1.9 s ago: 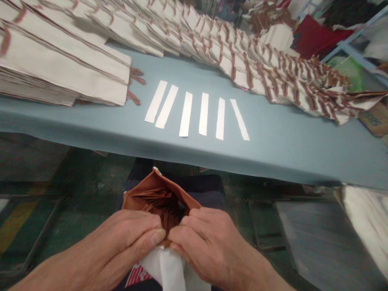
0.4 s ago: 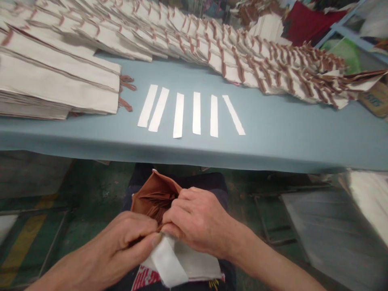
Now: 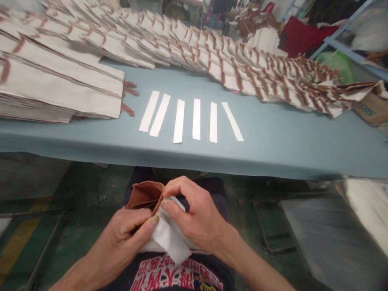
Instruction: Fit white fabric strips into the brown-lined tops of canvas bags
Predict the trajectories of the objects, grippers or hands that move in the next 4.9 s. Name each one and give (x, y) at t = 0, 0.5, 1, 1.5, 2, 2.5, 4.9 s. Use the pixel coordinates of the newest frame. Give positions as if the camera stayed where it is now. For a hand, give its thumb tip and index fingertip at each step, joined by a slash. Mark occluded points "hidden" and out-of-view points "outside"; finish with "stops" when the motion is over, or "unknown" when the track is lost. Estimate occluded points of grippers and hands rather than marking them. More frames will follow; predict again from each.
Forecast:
cream canvas bag with brown lining: (159, 217) (145, 217) (139, 223) (143, 223) (149, 229) (143, 227) (215, 219)
white fabric strip: (172, 240) (163, 233) (159, 244) hidden hidden hidden hidden
left hand: (157, 215)/(141, 243) (158, 221)/(144, 251) (155, 221)/(148, 251) (159, 225)/(151, 257) (187, 247)/(187, 272) (178, 256)/(171, 270) unknown
right hand: (161, 203)/(162, 203) (147, 256)/(159, 235) (134, 278)/(165, 242) (152, 245)/(163, 237) (173, 254)/(170, 251) (160, 276)/(156, 259) (273, 229)/(270, 242)

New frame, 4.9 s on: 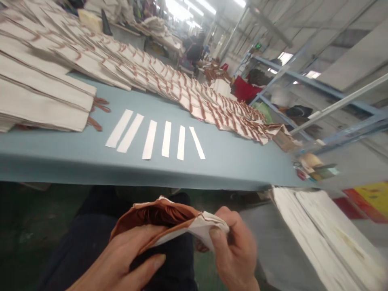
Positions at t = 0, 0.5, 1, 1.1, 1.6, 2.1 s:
cream canvas bag with brown lining: (171, 226) (137, 225) (133, 238) (133, 241) (129, 244) (125, 250)
right hand: (210, 224)/(211, 238) (152, 232)/(161, 239) (129, 244)/(140, 252) (131, 245)/(140, 254) (133, 248)/(140, 257) (129, 252)/(134, 264)

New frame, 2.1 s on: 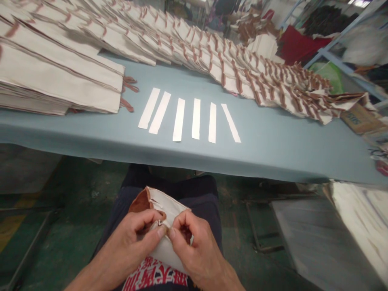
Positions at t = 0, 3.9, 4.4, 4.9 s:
cream canvas bag with brown lining: (165, 226) hidden hidden (156, 211)
white fabric strip: (179, 120) (178, 125) (163, 111) (184, 177)
right hand: (169, 229)/(174, 240) (176, 109)/(182, 107) (179, 93)/(182, 104) (184, 167)/(186, 176)

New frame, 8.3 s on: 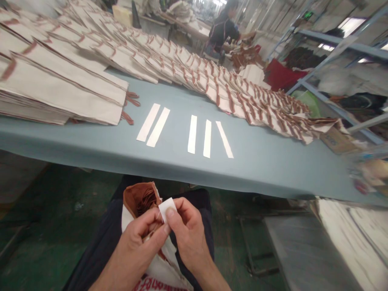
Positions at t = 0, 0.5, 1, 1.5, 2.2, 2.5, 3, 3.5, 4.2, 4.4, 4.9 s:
cream canvas bag with brown lining: (149, 229) (149, 229) (149, 229) (149, 229) (149, 227) (153, 224) (155, 220) (157, 224) (153, 227) (153, 228) (149, 230)
white fabric strip: (167, 209) (169, 212) (169, 218) (170, 224) (180, 220) (179, 220) (177, 220) (183, 220) (167, 229) (166, 229) (164, 230)
left hand: (176, 223)/(164, 235) (169, 214)/(161, 221) (170, 215)/(161, 222) unknown
right hand: (166, 209)/(162, 216) (167, 213)/(165, 219) (166, 218)/(164, 226) (170, 223)/(166, 230) (180, 217)/(177, 223) (178, 216)/(175, 223) (177, 216)/(173, 221) (185, 216)/(182, 232) (170, 227)/(171, 240) (168, 227)/(169, 241) (165, 229)/(165, 241)

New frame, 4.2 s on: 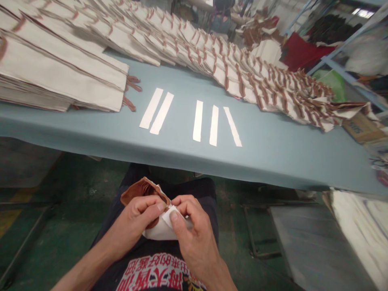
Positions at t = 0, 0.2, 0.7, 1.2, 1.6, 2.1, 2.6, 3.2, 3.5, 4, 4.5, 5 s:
cream canvas bag with brown lining: (156, 213) (156, 214) (153, 216) (152, 219) (151, 219) (151, 218) (153, 215) (148, 214) stops
white fabric strip: (172, 215) (170, 215) (168, 216) (167, 219) (167, 218) (167, 216) (168, 215) (164, 213) (163, 212) (163, 211) stops
left hand: (167, 204)/(153, 223) (167, 205)/(154, 224) (167, 206)/(152, 224) (168, 207)/(153, 224) (168, 207)/(152, 223) (169, 206)/(153, 223) (158, 198)/(162, 221) (159, 206)/(157, 221) (161, 203)/(154, 220) stops
right hand: (174, 213)/(175, 226) (172, 213)/(174, 226) (170, 215)/(170, 226) (170, 216)/(168, 227) (169, 215)/(167, 225) (170, 214)/(167, 224) (170, 212)/(168, 223) (165, 211)/(162, 224) (164, 209)/(162, 223) (165, 207)/(162, 217) (164, 207)/(160, 216) (164, 206)/(161, 214)

